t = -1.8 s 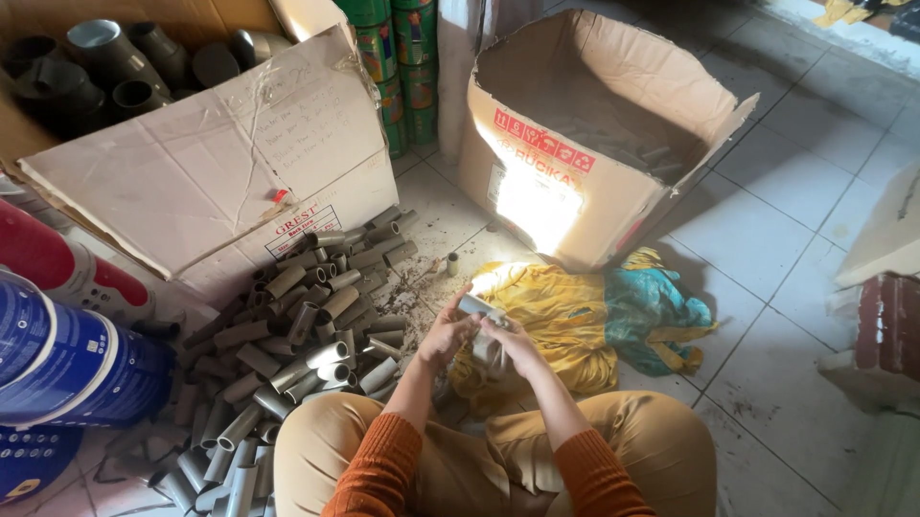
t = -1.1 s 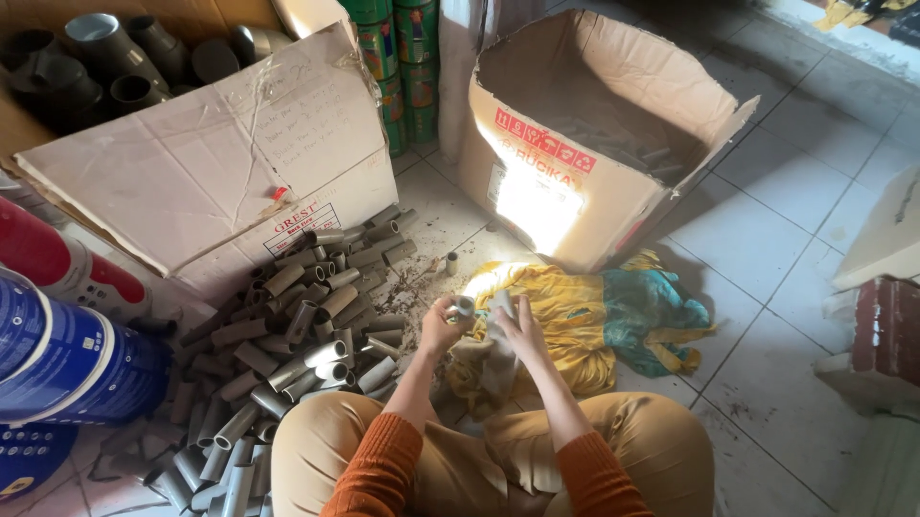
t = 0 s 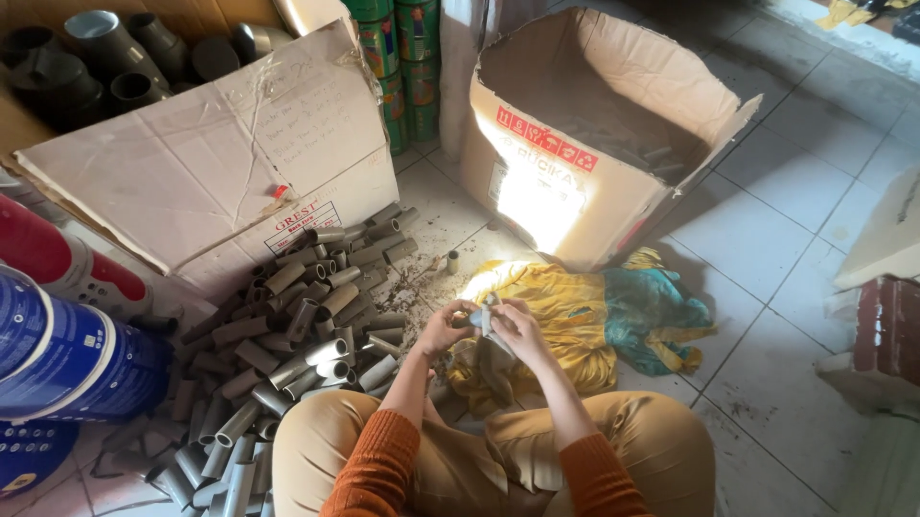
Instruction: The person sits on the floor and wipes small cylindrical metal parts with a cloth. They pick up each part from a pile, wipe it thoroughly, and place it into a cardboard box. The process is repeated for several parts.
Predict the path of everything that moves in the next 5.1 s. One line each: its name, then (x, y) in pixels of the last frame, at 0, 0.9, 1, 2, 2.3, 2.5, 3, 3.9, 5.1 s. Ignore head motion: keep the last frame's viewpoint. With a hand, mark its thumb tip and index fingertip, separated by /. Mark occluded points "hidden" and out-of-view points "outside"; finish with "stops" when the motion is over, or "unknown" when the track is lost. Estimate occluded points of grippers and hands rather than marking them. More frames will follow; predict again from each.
short gray pipe fitting: (463, 317) (476, 323) (467, 316) (622, 197) hidden hidden hidden hidden hidden
beige wiping rag: (492, 345) (500, 316) (482, 325) (558, 306) stops
yellow and teal cloth: (578, 323) (578, 323) (578, 323) (557, 342) (560, 342) (564, 331) (557, 316) (556, 324) (565, 339)
left hand: (486, 336)/(483, 311) (489, 339)/(472, 305) (486, 333)/(469, 308) (464, 313)/(460, 302) (472, 322)/(467, 311) (474, 329)/(470, 319) (390, 243)/(405, 225) (413, 275)/(406, 276) (462, 357)/(463, 356)
right hand: (488, 322)/(488, 313) (496, 309)/(496, 289) (474, 328)/(479, 311) (610, 210)/(639, 174) (583, 218)/(598, 194) (501, 334)/(492, 309) (518, 278)/(512, 281) (475, 327)/(472, 325) (470, 343)/(466, 339)

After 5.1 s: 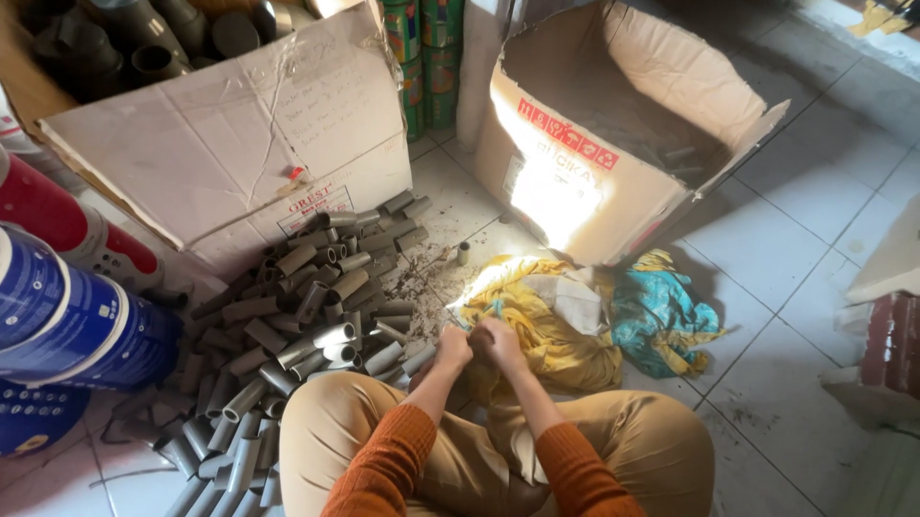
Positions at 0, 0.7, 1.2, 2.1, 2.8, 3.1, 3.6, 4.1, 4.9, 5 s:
short gray pipe fitting: (473, 339) (473, 333) (485, 334) (483, 335) (468, 327) (471, 331) (481, 312) (460, 318) (465, 319) (473, 323)
left hand: (468, 345)/(468, 344) (476, 342)/(477, 335) (472, 334)/(476, 340) (483, 340)/(475, 334) (488, 340)/(480, 322) (469, 334)/(479, 317) (484, 335)/(470, 299) (473, 302)/(442, 311) (463, 326)/(471, 309) (459, 323)/(477, 314)
right hand: (478, 332)/(473, 328) (483, 327)/(479, 320) (498, 331)/(499, 331) (509, 322)/(505, 322) (483, 318)/(483, 312) (480, 346)/(473, 331) (496, 318)/(497, 313) (476, 342)/(477, 336) (484, 331)/(474, 313) (481, 341)/(476, 324)

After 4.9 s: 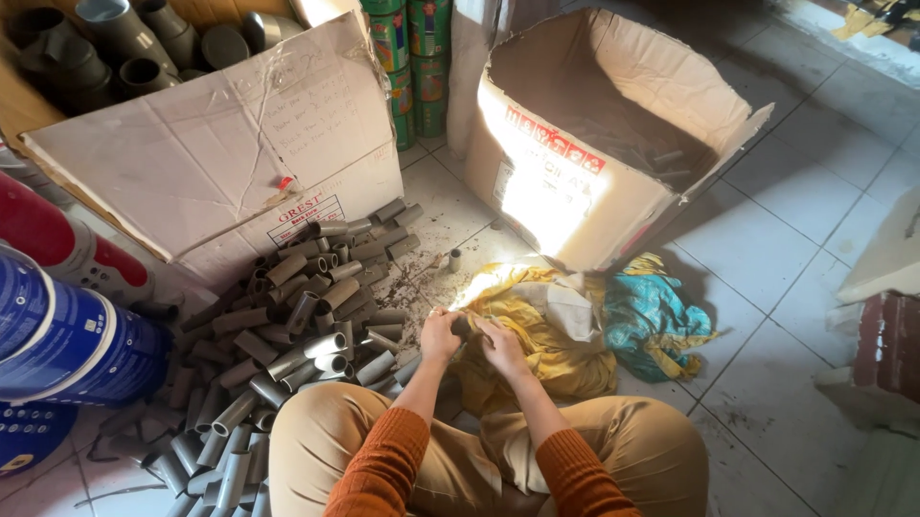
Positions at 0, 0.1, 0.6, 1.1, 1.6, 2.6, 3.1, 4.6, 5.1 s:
short gray pipe fitting: (460, 327) (469, 331) (474, 313) (430, 303) (478, 313) (485, 334) (503, 320) (500, 320) (473, 318)
beige wiping rag: (562, 309) (562, 309) (562, 309) (562, 309) (562, 295) (513, 330) (528, 333) (517, 354) (498, 344)
yellow and teal cloth: (571, 339) (570, 339) (573, 338) (572, 338) (581, 319) stops
left hand: (458, 334)/(466, 317) (455, 331)/(472, 322) (479, 320)/(468, 300) (453, 307)/(436, 293) (474, 308)/(461, 312) (490, 323)/(487, 333) (502, 329)/(497, 317) (497, 324)/(487, 314) (481, 315)/(473, 301)
right hand: (479, 339)/(469, 321) (477, 349)/(472, 332) (482, 330)/(484, 321) (490, 321)/(489, 307) (576, 291)/(583, 288) (496, 327)/(502, 324) (562, 292)/(558, 286) (548, 310)/(547, 310) (509, 319)/(501, 310)

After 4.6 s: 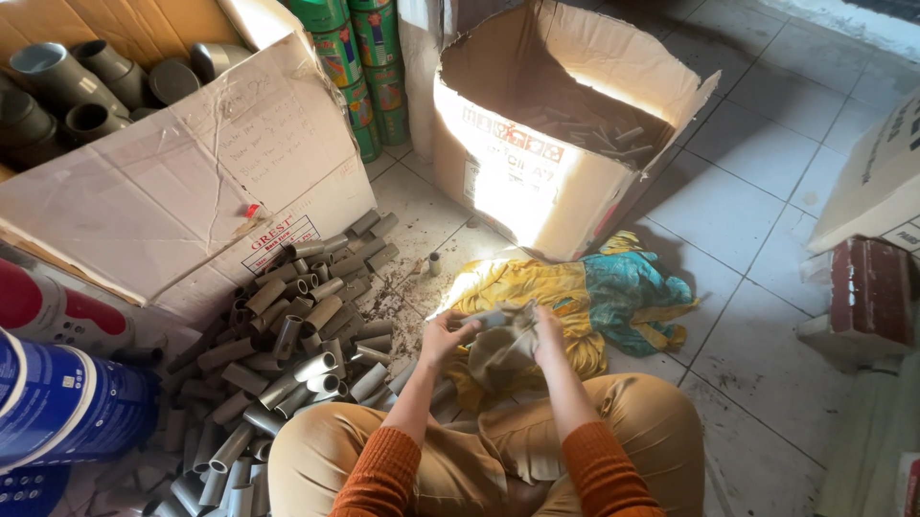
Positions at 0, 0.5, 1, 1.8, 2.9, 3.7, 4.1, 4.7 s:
short gray pipe fitting: (483, 320) (457, 322) (461, 323) (468, 319) (484, 297) (449, 293) (427, 294) (441, 287)
beige wiping rag: (503, 352) (482, 346) (491, 344) (486, 347) (502, 343) (473, 313) (476, 326) (481, 331)
left hand: (480, 325)/(469, 316) (465, 318)/(455, 305) (472, 321)/(459, 313) (473, 314)/(462, 311) (491, 323)/(497, 305) (436, 277)/(442, 284) (436, 279)/(430, 276) (446, 282)/(429, 285)
right hand: (529, 304)/(529, 304) (490, 318)/(482, 310) (469, 331)/(466, 315) (482, 325)/(480, 323) (491, 289)/(483, 300) (459, 321)/(461, 313) (456, 326)/(446, 322) (467, 321)/(471, 322)

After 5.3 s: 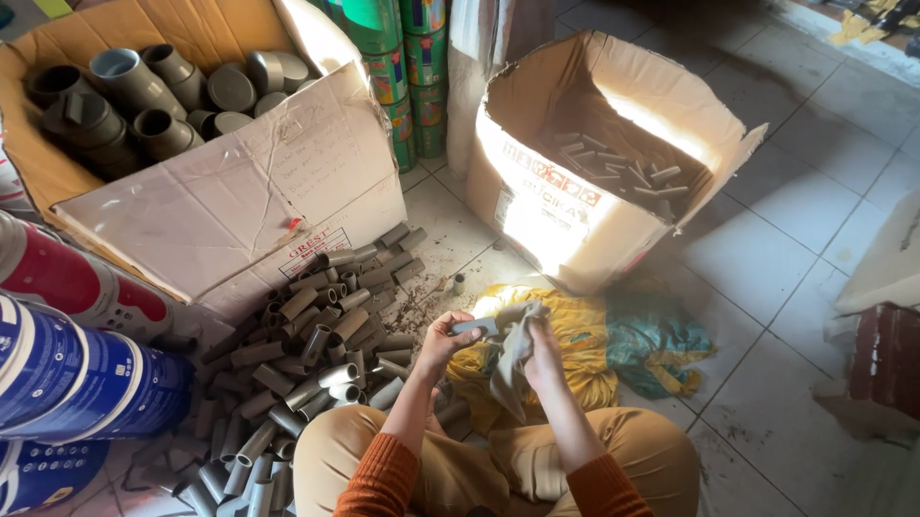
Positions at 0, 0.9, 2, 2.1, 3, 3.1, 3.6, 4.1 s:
short gray pipe fitting: (474, 329) (483, 333) (479, 336) (486, 336) (489, 333) (484, 338) (489, 339) (501, 340)
beige wiping rag: (512, 353) (501, 380) (514, 358) (510, 354) (516, 361) (505, 359) (508, 367) (510, 379)
left hand: (483, 331)/(472, 320) (486, 318)/(473, 313) (474, 337)/(461, 334) (480, 338)/(467, 335) (488, 347)/(473, 339) (489, 346)/(477, 339) (494, 351)/(477, 340) (501, 355)/(484, 340)
right hand: (523, 315)/(526, 314) (502, 358)/(501, 358) (557, 327)/(537, 318) (523, 338)/(519, 312) (536, 339)/(519, 343) (492, 346)/(508, 326) (493, 360)/(518, 331) (521, 342)/(519, 336)

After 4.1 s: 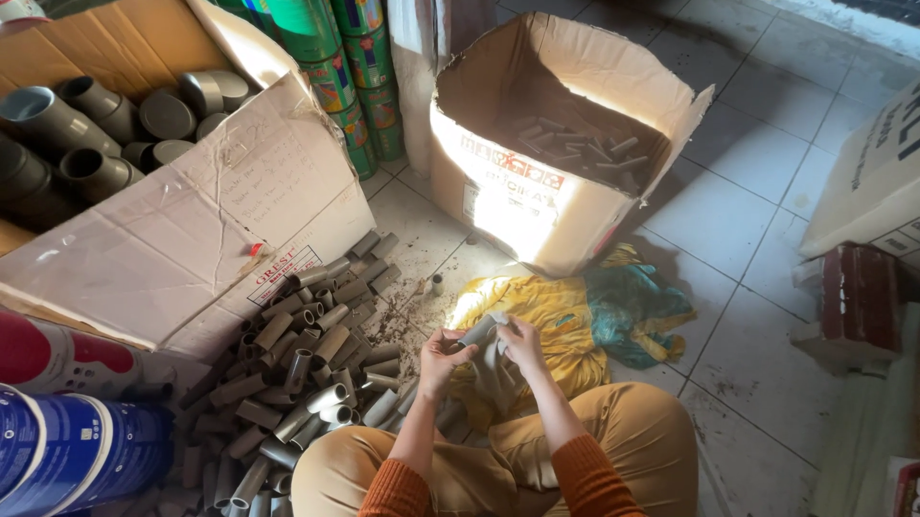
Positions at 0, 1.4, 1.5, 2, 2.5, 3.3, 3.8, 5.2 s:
short gray pipe fitting: (479, 332) (471, 349) (483, 334) (480, 340) (478, 327) (475, 346) (458, 337) (490, 346)
beige wiping rag: (493, 369) (496, 361) (498, 363) (494, 365) (500, 347) (501, 364) (508, 342) (501, 358)
left hand: (480, 348)/(462, 335) (485, 361)/(480, 342) (490, 353)/(471, 325) (486, 349)/(477, 326) (488, 348)/(474, 323) (488, 358)/(483, 333) (450, 326)/(455, 315) (496, 360)/(489, 337)
right hand: (499, 331)/(496, 325) (491, 319)/(495, 319) (502, 311)/(498, 325) (473, 334)/(491, 317) (493, 317)/(499, 304) (487, 333)/(496, 321) (524, 312)/(516, 303) (510, 310)/(506, 311)

